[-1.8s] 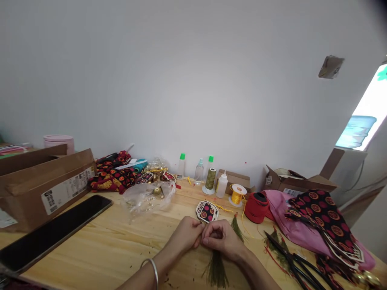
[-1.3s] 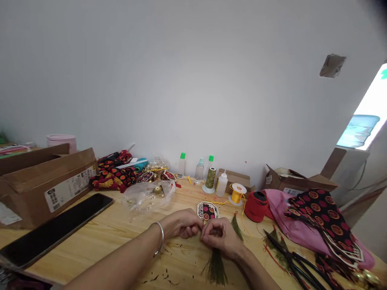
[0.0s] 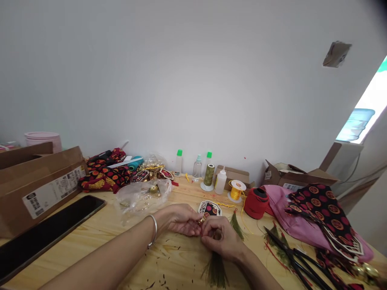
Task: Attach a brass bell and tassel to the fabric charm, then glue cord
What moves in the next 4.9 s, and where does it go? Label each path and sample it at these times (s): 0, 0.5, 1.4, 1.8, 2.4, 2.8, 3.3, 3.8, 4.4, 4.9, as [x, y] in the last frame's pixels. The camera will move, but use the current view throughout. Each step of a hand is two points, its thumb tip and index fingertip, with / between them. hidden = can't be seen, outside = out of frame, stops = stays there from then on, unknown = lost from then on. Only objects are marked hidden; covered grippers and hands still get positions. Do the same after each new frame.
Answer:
brass bell: [201, 221] [202, 223] [201, 220] [201, 219] hidden hidden hidden [198, 204] stops
green tassel with red cord: [216, 268] [216, 266] [216, 260] [216, 252] [216, 249] [215, 245] [214, 238] hidden hidden hidden
left hand: [209, 218]/[202, 228] [204, 226]/[204, 229] [194, 221]/[197, 224] [195, 216]/[198, 222] [197, 211]/[198, 216] [197, 201]/[196, 207] [198, 198]/[198, 203] [197, 199]/[197, 203] [194, 199]/[194, 204] [195, 199]/[198, 202]
right hand: [204, 239]/[204, 244] [206, 224]/[205, 228] [206, 229]/[201, 232] unknown

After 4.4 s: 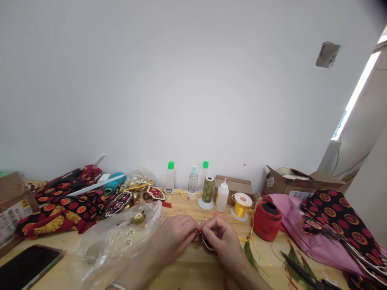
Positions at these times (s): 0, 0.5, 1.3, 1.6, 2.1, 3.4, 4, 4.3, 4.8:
embroidered fabric charm with white trim: [210, 238] [208, 236] [208, 231] [206, 231] [204, 232] [203, 250] [199, 238] [202, 236] [203, 239]
brass bell: [197, 238] [197, 237] [193, 248] [190, 252] [189, 255] [186, 243] [186, 245] stops
left hand: [194, 229]/[194, 237] [195, 230]/[199, 233] [189, 239]/[188, 247] [183, 248]/[184, 252] [186, 250]/[188, 259] [184, 240]/[184, 248] [183, 247]/[187, 254] [182, 249]/[186, 252] [182, 250]/[184, 249]
right hand: [204, 227]/[205, 233] [204, 226]/[205, 233] [197, 247]/[199, 252] [197, 251]/[196, 258] [195, 246]/[197, 253] [193, 234]/[193, 239] [191, 245]/[190, 252] [189, 255]/[184, 259] [179, 272]/[171, 277]

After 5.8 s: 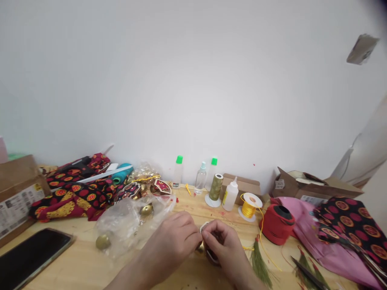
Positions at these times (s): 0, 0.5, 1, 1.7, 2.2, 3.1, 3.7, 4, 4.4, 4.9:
embroidered fabric charm with white trim: [211, 248] [215, 251] [212, 240] [209, 230] stops
left hand: [200, 238]/[194, 246] [202, 240]/[203, 245] [195, 228]/[193, 237] [186, 247]/[185, 257] [188, 248]/[185, 255] [190, 261]/[188, 265] [204, 259]/[187, 266] [197, 258]/[190, 266] [191, 262]/[191, 268] [200, 263]/[186, 268]
right hand: [202, 231]/[205, 238] [207, 228]/[208, 235] [196, 219]/[197, 226] [204, 254]/[202, 248] [202, 252]/[197, 244] [202, 254]/[196, 246] [202, 252]/[197, 246] [202, 253]/[196, 245] [202, 252]/[197, 244] [202, 253]/[196, 259]

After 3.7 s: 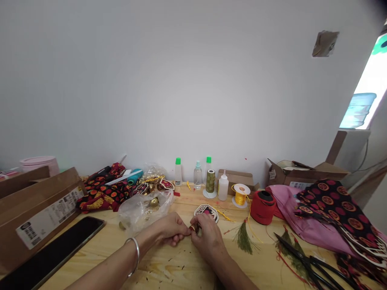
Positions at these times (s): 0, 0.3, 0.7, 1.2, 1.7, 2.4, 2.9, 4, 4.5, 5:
left hand: [195, 232]/[182, 236] [191, 233]/[185, 237] [187, 236]/[185, 237] [192, 235]/[182, 238] [192, 234]/[182, 238] [190, 236]/[182, 239] [188, 237]/[182, 240] [188, 238]/[183, 241] [190, 233]/[182, 239] [188, 235]/[181, 237]
right hand: [196, 230]/[192, 225] [196, 230]/[191, 225] [196, 230]/[192, 224] [195, 229]/[190, 233] [197, 231]/[189, 234] [194, 232]/[189, 235] [194, 234]/[189, 235] [195, 233]/[191, 237] stops

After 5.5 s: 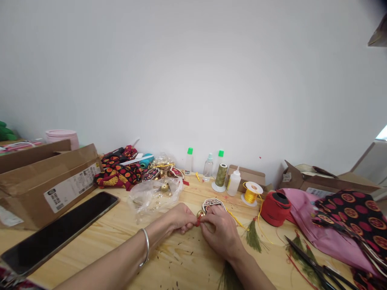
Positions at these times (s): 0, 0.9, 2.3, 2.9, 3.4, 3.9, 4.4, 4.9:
green tassel with red cord: [230, 277] [229, 280] [231, 276] [231, 272] [232, 273] [231, 272] [231, 269] [231, 268]
left hand: [199, 223]/[192, 225] [197, 224]/[191, 229] [199, 226]/[196, 232] [202, 221]/[198, 228] [198, 224]/[199, 230] [203, 220]/[202, 225] [199, 221]/[202, 223] [200, 221]/[202, 221]
right hand: [205, 222]/[200, 224] [203, 225]/[199, 226] [206, 222]/[204, 225] [205, 219]/[204, 225] [208, 222]/[205, 227] [203, 219]/[205, 224] [210, 221]/[219, 225] [215, 215]/[219, 216]

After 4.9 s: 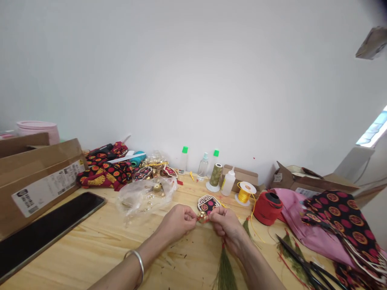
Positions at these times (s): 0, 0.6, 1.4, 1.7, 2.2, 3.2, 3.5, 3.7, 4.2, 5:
embroidered fabric charm with white trim: [209, 205] [211, 204] [212, 204] [212, 203] [212, 204] [211, 209] [210, 207] [207, 207] [209, 212] [206, 215]
green tassel with red cord: [225, 271] [225, 274] [225, 274] [225, 273] [226, 270] [227, 266] [226, 265] [226, 264] [226, 262] [224, 260]
left hand: [195, 222]/[196, 223] [193, 220]/[195, 222] [198, 222]/[195, 222] [199, 231]/[197, 225] [202, 220]/[201, 227] [200, 209]/[200, 214] [199, 207]/[199, 211] [197, 206]/[195, 210] [199, 219]/[199, 220] [203, 222]/[201, 226]
right hand: [210, 217]/[214, 217] [206, 219]/[205, 215] [206, 219]/[205, 213] [205, 219]/[205, 213] [208, 218]/[207, 213] [216, 205]/[217, 205] [205, 208]/[204, 205] [203, 211]/[200, 213] [203, 214]/[202, 215] [207, 205]/[210, 218]

